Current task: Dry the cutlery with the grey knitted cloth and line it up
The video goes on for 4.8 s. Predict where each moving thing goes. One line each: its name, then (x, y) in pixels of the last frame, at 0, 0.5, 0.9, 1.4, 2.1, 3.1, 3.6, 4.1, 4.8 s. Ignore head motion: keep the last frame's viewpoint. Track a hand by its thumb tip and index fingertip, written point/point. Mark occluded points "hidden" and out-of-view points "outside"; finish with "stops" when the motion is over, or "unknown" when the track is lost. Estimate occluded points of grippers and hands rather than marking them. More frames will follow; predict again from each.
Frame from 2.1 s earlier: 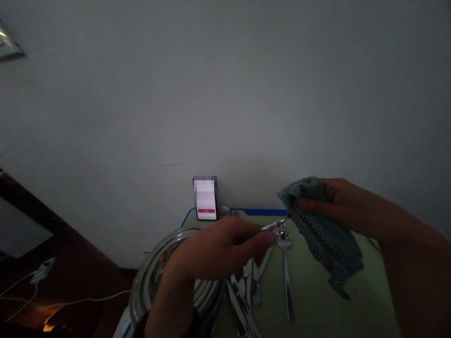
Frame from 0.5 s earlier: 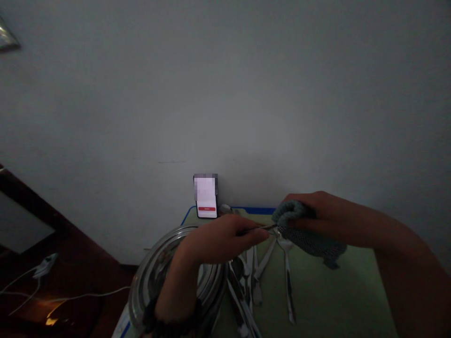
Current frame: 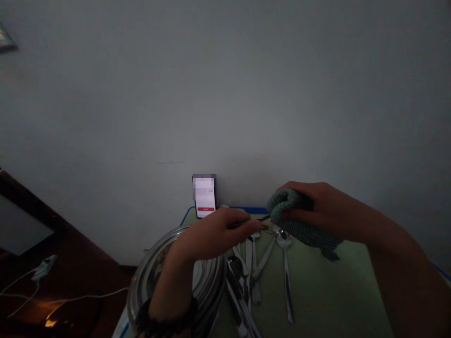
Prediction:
grey knitted cloth: (302, 222) (298, 209) (298, 207) (304, 204) (304, 205) (306, 210) (300, 185) (289, 182) (329, 230)
steel spoon: (267, 218) (266, 210) (265, 208) (273, 210) (272, 210) (272, 212) (279, 197) (274, 197) (286, 224)
left hand: (262, 225)/(249, 242) (262, 219)/(253, 238) (264, 218)/(250, 237) (274, 220)/(256, 241) (274, 221)/(255, 243) (271, 224)/(251, 244) (279, 211)/(264, 238) (279, 205)/(268, 231) (287, 236)/(264, 268)
right hand: (280, 213)/(279, 210) (279, 202)/(279, 188) (279, 202)/(279, 190) (285, 199)/(284, 184) (285, 199)/(284, 184) (283, 204)/(285, 193) (291, 164)/(285, 169) (288, 165)/(279, 164) (305, 217)/(302, 215)

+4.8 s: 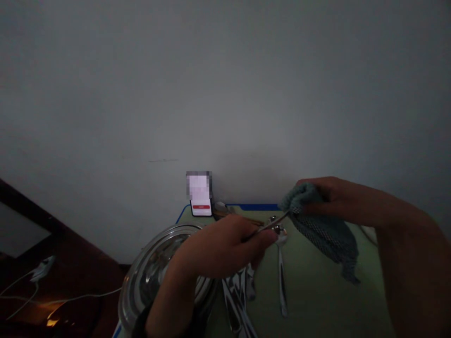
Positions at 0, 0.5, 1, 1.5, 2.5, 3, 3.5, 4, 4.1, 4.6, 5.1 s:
grey knitted cloth: (322, 226) (348, 248) (331, 245) (318, 243) (358, 198) (306, 240) (314, 239) (309, 248) (307, 249) (306, 237) (308, 237)
steel spoon: (278, 221) (286, 234) (278, 221) (269, 223) (307, 205) (294, 234) (302, 260) (292, 252) (290, 253) (293, 250) (296, 251)
left hand: (278, 233)/(256, 267) (289, 249)/(265, 282) (279, 233)/(259, 260) (262, 229)/(247, 241) (301, 225)/(284, 254) (299, 229)/(288, 252) (309, 272)/(302, 282) (295, 265)/(288, 282) (293, 265)/(286, 283) (294, 268)/(296, 276) (296, 271)/(297, 285)
right hand: (297, 213)/(295, 211) (311, 225)/(299, 229) unknown

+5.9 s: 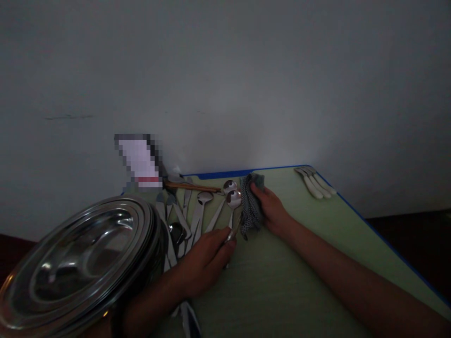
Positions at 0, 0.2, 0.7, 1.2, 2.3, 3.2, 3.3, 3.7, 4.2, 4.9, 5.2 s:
steel spoon: (237, 221) (236, 220) (233, 216) (244, 227) (241, 227) (243, 230) (243, 230) (243, 230) (243, 231) (241, 222) (241, 223)
left hand: (236, 241)/(233, 258) (233, 241)/(231, 259) (224, 233)/(225, 256) (243, 257)/(230, 271) (235, 262)/(230, 269) (234, 262)/(232, 271) (235, 263)/(231, 272) (237, 262)/(229, 273) (241, 261)/(230, 270) (236, 246)/(236, 233) (234, 245)/(237, 230)
right hand: (251, 183)/(246, 185) (245, 190)/(243, 189) (248, 187)/(243, 189) (246, 186)/(243, 189) (245, 190)/(242, 190) (244, 189)/(242, 191) (244, 189)/(241, 191) (244, 189)/(241, 191) (244, 189)/(241, 191) (248, 187)/(242, 188) (248, 187)/(243, 188)

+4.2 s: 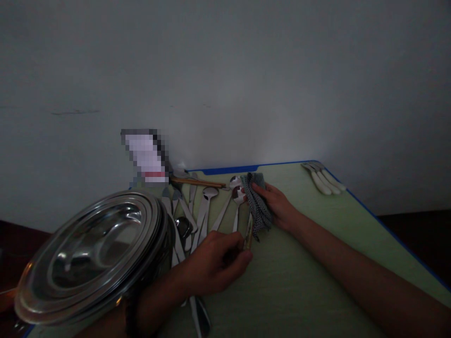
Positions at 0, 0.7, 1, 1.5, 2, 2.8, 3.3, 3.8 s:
steel spoon: (249, 225) (247, 217) (247, 218) (249, 221) (242, 213) (256, 233) (249, 215) (247, 215)
left hand: (247, 255)/(236, 264) (242, 240)/(242, 228) (241, 240)/(243, 225) (247, 247)/(252, 244) (231, 236)/(237, 249) (259, 274)/(270, 267) (250, 253)/(260, 249) (242, 252)/(254, 252)
right hand: (250, 184)/(246, 186) (254, 183)/(247, 183) (253, 183)/(248, 183) (252, 183)/(248, 186) (261, 174)/(247, 181) (250, 188)/(246, 188) stops

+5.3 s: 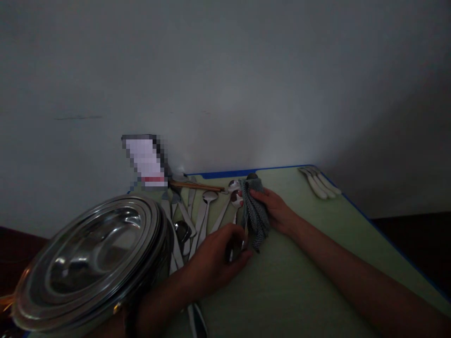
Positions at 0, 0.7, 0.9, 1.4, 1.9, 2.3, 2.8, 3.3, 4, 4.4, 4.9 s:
grey knitted cloth: (255, 211) (254, 212) (253, 206) (254, 203) (253, 204) (253, 204) (256, 207) (255, 209) (279, 212) (268, 227) (290, 256)
steel spoon: (246, 218) (244, 221) (246, 227) (244, 222) (243, 223) (244, 224) (248, 226) (243, 224) (211, 194) (190, 209) (220, 236)
left hand: (246, 254)/(244, 244) (239, 252)/(238, 249) (235, 263)/(240, 259) (238, 247)/(248, 247) (241, 257)/(249, 251) (237, 257)/(248, 243) (248, 259)/(237, 247) (240, 252)/(235, 264) (175, 191)/(179, 210) (157, 179)/(135, 237) (207, 221)/(199, 251)
right hand: (249, 191)/(244, 192) (249, 191)/(244, 192) (252, 186)/(248, 187) (250, 186)/(248, 187) (250, 187)/(248, 189) (251, 188)/(247, 189) (250, 190)/(245, 190) (250, 189)/(246, 189) (248, 197)/(241, 198) (242, 222)/(228, 218) (253, 252)/(243, 261)

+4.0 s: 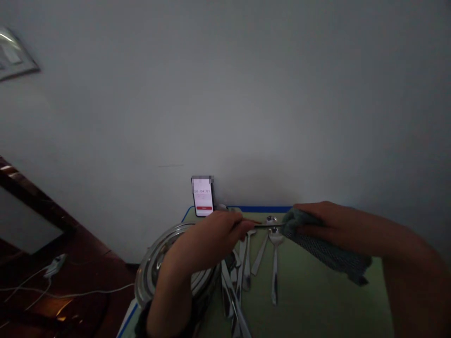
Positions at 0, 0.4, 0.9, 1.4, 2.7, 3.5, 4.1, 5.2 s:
grey knitted cloth: (324, 246) (317, 255) (336, 276) (323, 263) (306, 204) (314, 256) (306, 256) (310, 232)
steel spoon: (271, 225) (270, 234) (286, 254) (284, 251) (276, 211) (267, 237) (263, 231) (270, 220)
left hand: (251, 221)/(248, 234) (254, 215)/(237, 246) (280, 242)/(270, 263) (276, 252)/(265, 272) (269, 218)/(254, 235) (267, 240)/(259, 252) (271, 241)/(267, 252) (263, 224)/(255, 233)
right hand: (297, 231)/(290, 231) (297, 248)/(283, 245) (309, 268)/(301, 276) (309, 261)/(309, 270) (298, 186)/(288, 189) (291, 251)/(273, 242) (281, 255)/(268, 247) (299, 239)/(280, 213)

